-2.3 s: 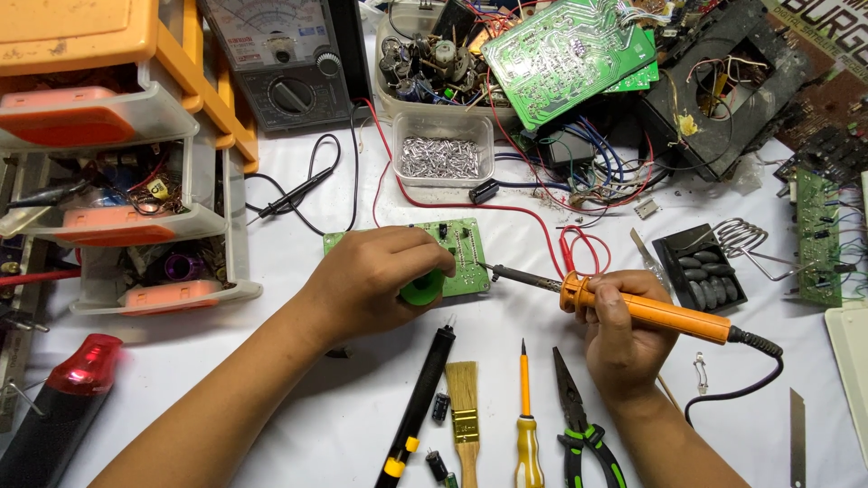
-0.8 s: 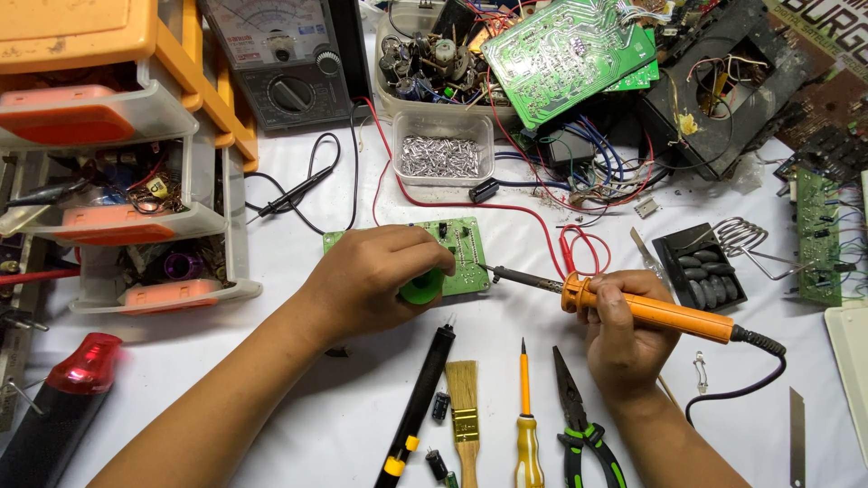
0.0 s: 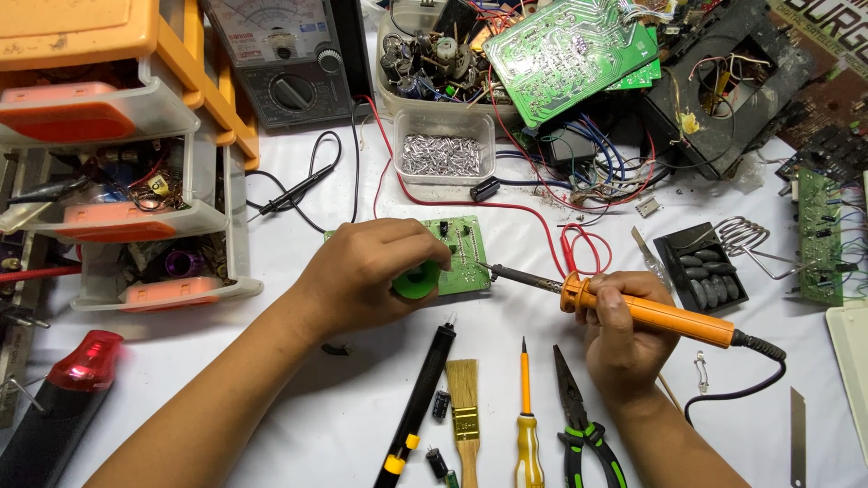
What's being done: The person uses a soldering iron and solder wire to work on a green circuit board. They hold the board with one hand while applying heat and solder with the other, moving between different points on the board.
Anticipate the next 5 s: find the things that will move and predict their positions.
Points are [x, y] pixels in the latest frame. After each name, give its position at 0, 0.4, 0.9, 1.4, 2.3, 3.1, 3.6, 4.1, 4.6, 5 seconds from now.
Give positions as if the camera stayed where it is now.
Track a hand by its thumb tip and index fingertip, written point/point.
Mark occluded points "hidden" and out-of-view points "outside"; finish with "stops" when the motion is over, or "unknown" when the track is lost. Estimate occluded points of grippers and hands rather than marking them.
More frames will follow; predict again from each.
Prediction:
orange soldering iron: [631, 306] [620, 305] [617, 305] stops
right hand: [611, 290]/[601, 292] [600, 290]/[589, 293] [597, 290]/[587, 291] [596, 289]/[586, 292] [595, 288]/[584, 291] [598, 290]/[585, 292] [599, 290]/[585, 294] [597, 289]/[586, 295] stops

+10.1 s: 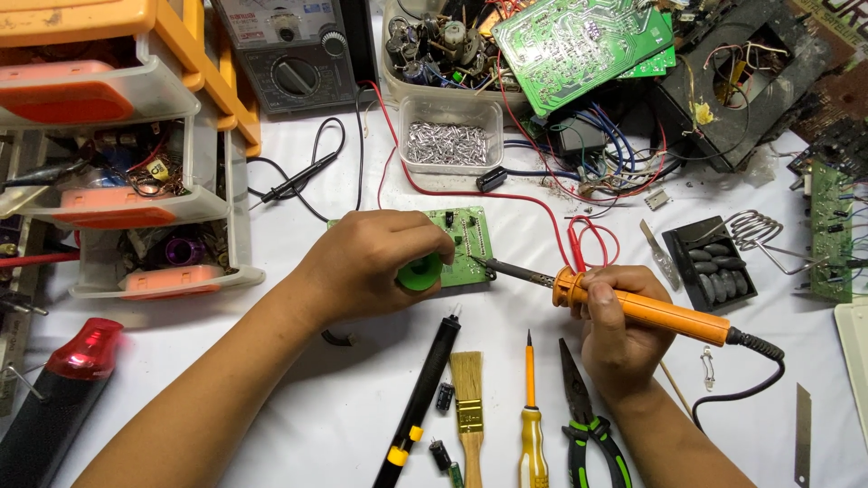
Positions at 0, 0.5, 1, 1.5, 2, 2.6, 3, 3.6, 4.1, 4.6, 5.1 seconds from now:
orange soldering iron: [624, 304] [624, 303] [624, 302] [672, 289] [681, 225] [637, 280] [629, 282] [608, 282] [601, 281] stops
green solder wire spool: [419, 271] [420, 272] [419, 272] [400, 241] [349, 192] [374, 203] [397, 239] [403, 243] [412, 245] stops
left hand: [434, 265]/[442, 256] [433, 266]/[441, 257] [435, 266]/[441, 256] [422, 243]/[423, 229] [388, 190]/[364, 164] [394, 224]/[384, 183] [415, 248]/[422, 222] [423, 248]/[423, 232] stops
right hand: [607, 286]/[596, 288] [607, 288]/[594, 289] [606, 288]/[593, 289] [659, 269]/[646, 273] [683, 206]/[668, 208] [624, 267]/[617, 261] [617, 269]/[608, 266] [590, 264]/[580, 266] [583, 266]/[575, 265] stops

